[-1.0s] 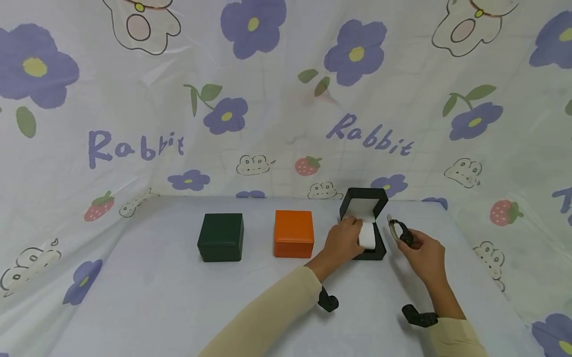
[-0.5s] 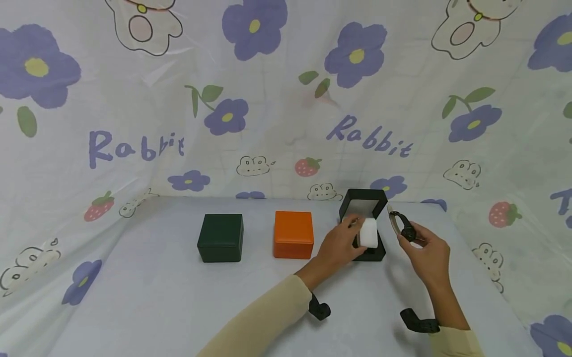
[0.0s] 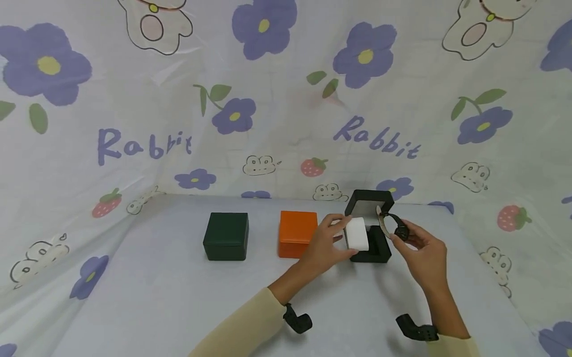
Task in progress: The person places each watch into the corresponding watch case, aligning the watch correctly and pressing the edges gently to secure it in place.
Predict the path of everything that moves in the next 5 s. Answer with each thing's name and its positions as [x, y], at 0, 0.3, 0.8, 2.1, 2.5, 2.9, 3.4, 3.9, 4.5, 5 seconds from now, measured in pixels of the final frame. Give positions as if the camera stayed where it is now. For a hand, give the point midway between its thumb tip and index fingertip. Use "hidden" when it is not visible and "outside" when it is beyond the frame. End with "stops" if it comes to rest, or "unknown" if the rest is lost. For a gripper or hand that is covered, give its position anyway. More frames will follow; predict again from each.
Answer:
black wristwatch: [397, 228] [384, 226] [364, 226] [326, 230] stops
white watch cushion: [357, 234] [344, 232] [331, 233] [312, 233] [308, 230] stops
left hand: [353, 229] [340, 227] [330, 228] [314, 227] [310, 224] stops
right hand: [390, 224] [379, 222] [359, 221] [321, 223] [318, 224] [324, 225] stops

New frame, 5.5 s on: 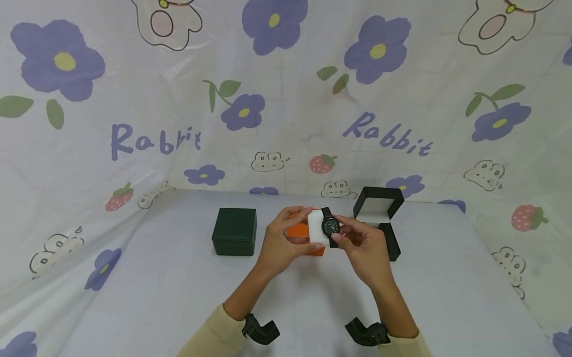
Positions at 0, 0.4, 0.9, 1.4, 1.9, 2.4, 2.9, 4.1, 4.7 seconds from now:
right hand: [334, 222] [330, 222] [327, 226] [328, 229] stops

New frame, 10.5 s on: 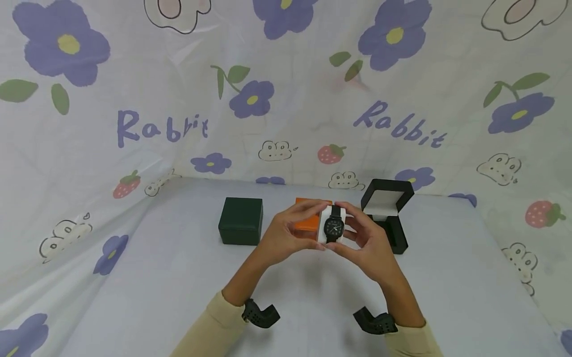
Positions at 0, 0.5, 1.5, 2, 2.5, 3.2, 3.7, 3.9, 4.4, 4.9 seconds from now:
black wristwatch: [334, 227] [335, 225] [337, 227] [347, 231] [366, 228] [386, 220] [391, 216] [391, 218] [391, 222] [388, 225]
white watch cushion: [332, 225] [333, 225] [334, 228] [344, 232] [363, 230] [384, 222] [388, 219] [389, 221] [389, 226] [388, 229]
left hand: [326, 220] [326, 220] [328, 220] [337, 225] [357, 225] [375, 215] [378, 213] [379, 214] [380, 220] [379, 223]
right hand: [333, 220] [334, 221] [335, 223] [346, 228] [364, 226] [382, 218] [385, 215] [387, 216] [387, 221] [386, 223]

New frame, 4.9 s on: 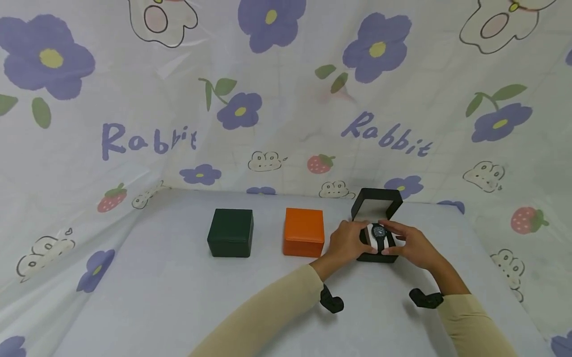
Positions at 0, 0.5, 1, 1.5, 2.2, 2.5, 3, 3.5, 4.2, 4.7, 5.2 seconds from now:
left hand: [370, 230] [369, 231] [368, 230] [367, 231] [360, 229] [359, 230] stops
right hand: [376, 231] [376, 232] [377, 232] [377, 232] [386, 222] [390, 211] [392, 188] [384, 187] [380, 196] [381, 205] [383, 209]

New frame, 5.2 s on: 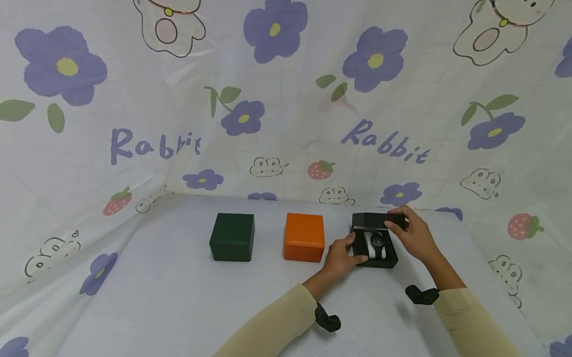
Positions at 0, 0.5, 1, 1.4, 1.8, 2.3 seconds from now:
right hand: [382, 213] [382, 221] [382, 227] [382, 231] [382, 235] [382, 236]

